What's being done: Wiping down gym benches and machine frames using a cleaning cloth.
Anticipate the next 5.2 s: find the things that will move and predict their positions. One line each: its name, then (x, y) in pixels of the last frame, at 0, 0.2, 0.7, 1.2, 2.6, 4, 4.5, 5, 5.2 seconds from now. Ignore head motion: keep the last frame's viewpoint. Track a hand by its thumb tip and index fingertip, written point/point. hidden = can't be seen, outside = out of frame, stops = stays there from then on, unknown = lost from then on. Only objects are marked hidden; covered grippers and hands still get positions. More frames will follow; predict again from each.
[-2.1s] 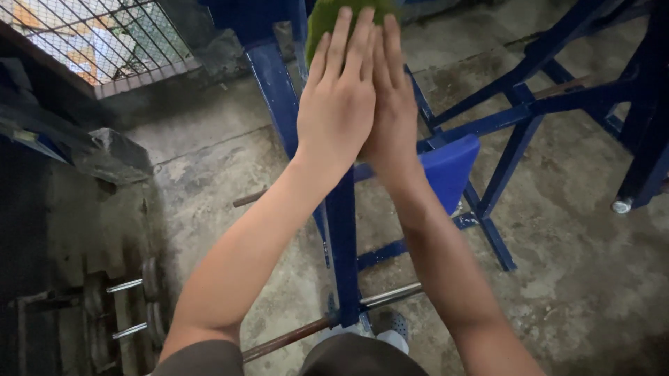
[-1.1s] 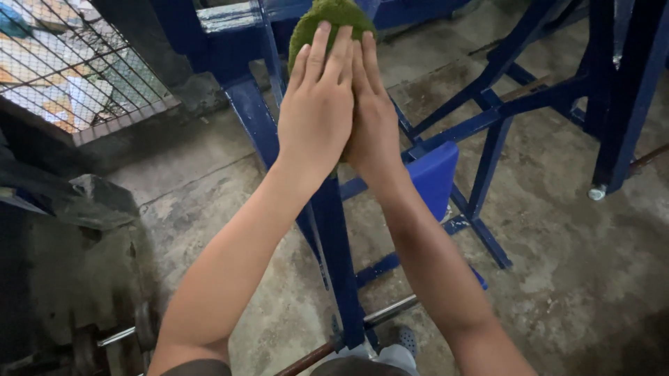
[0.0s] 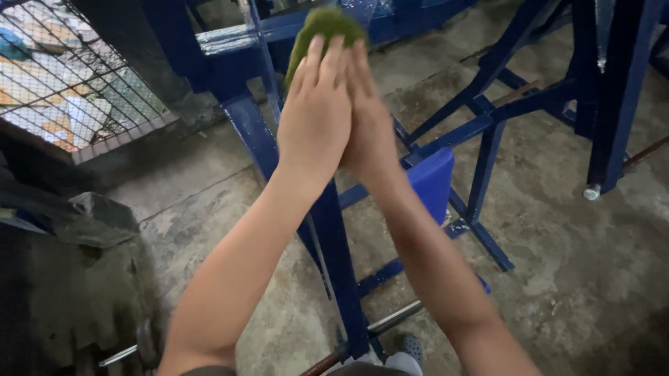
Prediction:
green cleaning cloth: (329, 44) (326, 47) (333, 32) (332, 39) (329, 304) (234, 255) (180, 122) (211, 109) (206, 107)
left hand: (338, 88)/(341, 48) (335, 90)/(339, 44) (344, 81)/(349, 39) (348, 79)/(347, 44) (325, 328)/(333, 306) (216, 284)/(231, 263) (174, 155)/(176, 131) (203, 141)/(210, 117) (197, 138)/(205, 111)
right hand: (325, 109)/(348, 46) (329, 106)/(340, 51) (331, 98)/(347, 40) (344, 89)/(355, 32) (332, 331)/(335, 300) (235, 292)/(238, 260) (178, 161)/(183, 131) (207, 147)/(218, 116) (201, 143)/(214, 115)

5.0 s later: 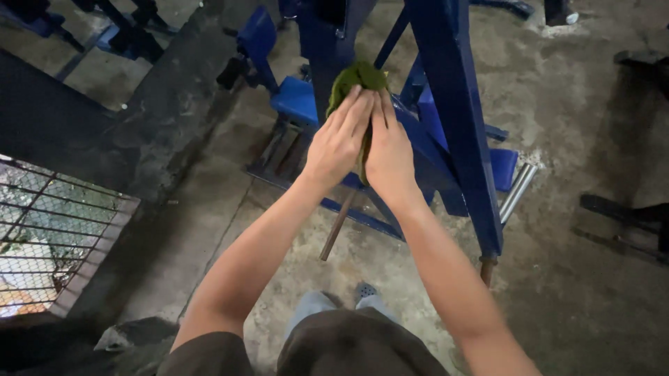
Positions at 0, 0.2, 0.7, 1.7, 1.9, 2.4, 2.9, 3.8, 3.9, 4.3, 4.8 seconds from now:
green cleaning cloth: (360, 89) (359, 88) (364, 88) (377, 86) (387, 97) (399, 111) (385, 104) (408, 127) (405, 126) (420, 142) (427, 152)
left hand: (359, 129)/(367, 95) (358, 127)/(365, 91) (361, 132)/(369, 95) (375, 125)/(383, 89) (378, 132)/(389, 98) (393, 144)/(405, 112) (380, 132)/(392, 101) (397, 153)/(409, 129) (398, 157)/(409, 132) (410, 167)/(420, 148) (420, 177)/(428, 160)
right hand: (369, 131)/(374, 91) (366, 129)/(374, 89) (370, 133)/(377, 98) (387, 143)/(389, 98) (384, 151)/(394, 107) (398, 158)/(406, 119) (389, 144)/(393, 108) (402, 162)/(416, 134) (406, 163)/(416, 136) (417, 174)/(430, 151) (424, 181)/(437, 161)

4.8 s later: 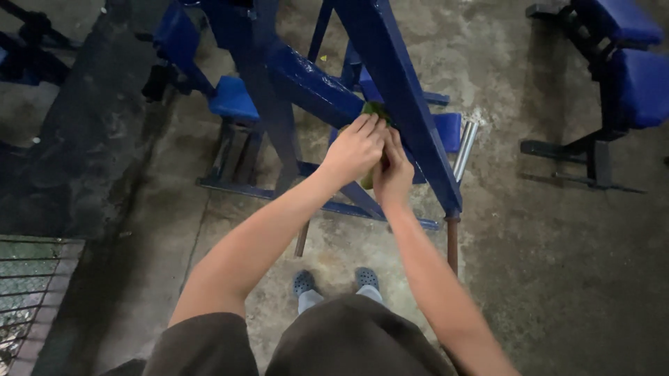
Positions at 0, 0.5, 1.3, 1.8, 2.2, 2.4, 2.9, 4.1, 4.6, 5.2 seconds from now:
green cleaning cloth: (374, 121) (360, 114) (259, 78) (253, 81) (249, 71) (257, 85) (254, 78) (240, 55) (252, 48) (250, 55)
left hand: (373, 148)/(378, 129) (361, 137)/(367, 117) (260, 119)/(258, 83) (260, 123)/(251, 89) (258, 110)/(247, 73) (262, 122)/(254, 89) (250, 115)/(251, 82) (239, 88)/(233, 56) (239, 81)/(243, 52) (233, 80)/(238, 53)
right hand: (378, 150)/(386, 128) (366, 152)/(372, 120) (274, 113)/(273, 78) (268, 117)/(257, 90) (263, 103)/(251, 72) (275, 123)/(264, 91) (256, 110)/(254, 78) (230, 95)/(233, 63) (236, 91)/(241, 59) (235, 97)/(244, 66)

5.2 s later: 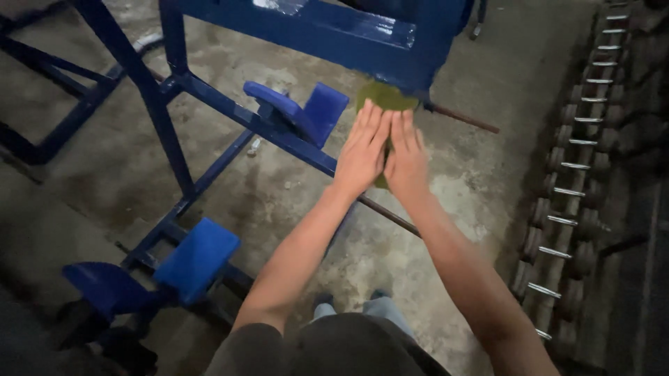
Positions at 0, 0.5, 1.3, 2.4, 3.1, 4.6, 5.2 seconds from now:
green cleaning cloth: (386, 107) (376, 127) (383, 102) (358, 119) (330, 36) (346, 31) (319, 18)
left hand: (382, 142)/(387, 111) (374, 159)/(377, 130) (373, 136)/(382, 108) (345, 156)/(349, 120) (321, 76)/(317, 32) (336, 73)/(339, 24) (318, 63)/(324, 18)
right hand: (392, 150)/(393, 116) (385, 164)/(381, 133) (386, 141)/(391, 111) (359, 154)/(350, 119) (336, 84)/(330, 40) (344, 88)/(347, 41) (328, 76)/(325, 22)

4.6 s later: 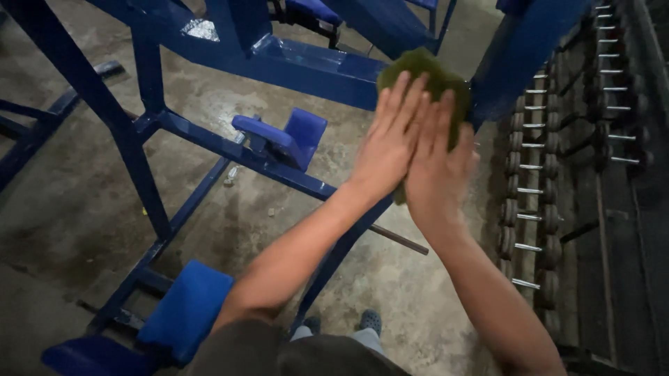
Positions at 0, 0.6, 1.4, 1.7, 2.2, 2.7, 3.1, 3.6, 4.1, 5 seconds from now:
green cleaning cloth: (423, 92) (396, 80) (425, 82) (416, 82) (397, 79) (411, 70) (434, 82) (392, 74) (391, 78) (419, 87)
left hand: (412, 129)/(421, 87) (391, 120)/(400, 79) (413, 122)/(431, 81) (408, 121)/(425, 78) (387, 115)/(404, 77) (404, 102)/(416, 67) (431, 102)/(450, 72) (385, 103)/(395, 69) (384, 112)/(394, 76) (417, 118)/(430, 77)
right hand: (414, 141)/(426, 101) (403, 132)/(408, 85) (426, 143)/(439, 91) (422, 144)/(435, 91) (408, 136)/(416, 82) (413, 120)/(426, 70) (431, 131)/(457, 79) (394, 114)/(406, 67) (401, 136)/(412, 78) (438, 156)/(439, 95)

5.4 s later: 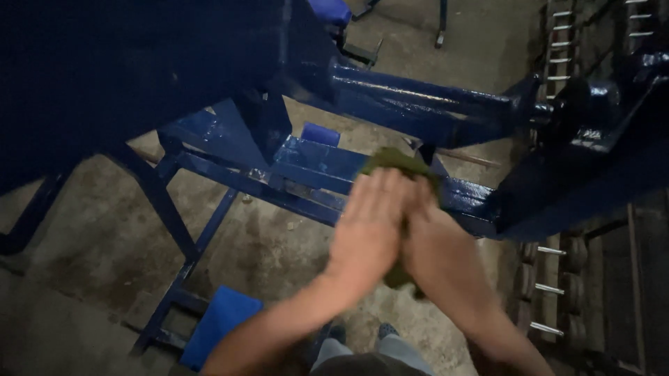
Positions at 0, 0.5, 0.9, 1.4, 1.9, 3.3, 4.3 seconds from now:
green cleaning cloth: (399, 183) (423, 203) (372, 174) (336, 164) (326, 170) (314, 171) (439, 243)
left hand: (394, 222)/(400, 185) (417, 235)/(425, 196) (369, 208)/(373, 172) (333, 195)/(333, 156) (324, 196)/(327, 160) (318, 196)/(315, 164) (426, 269)/(440, 242)
right hand: (407, 232)/(419, 177) (443, 265)/(436, 201) (385, 218)/(383, 173) (346, 204)/(345, 163) (342, 209)/(339, 167) (338, 214)/(329, 174) (446, 286)/(451, 254)

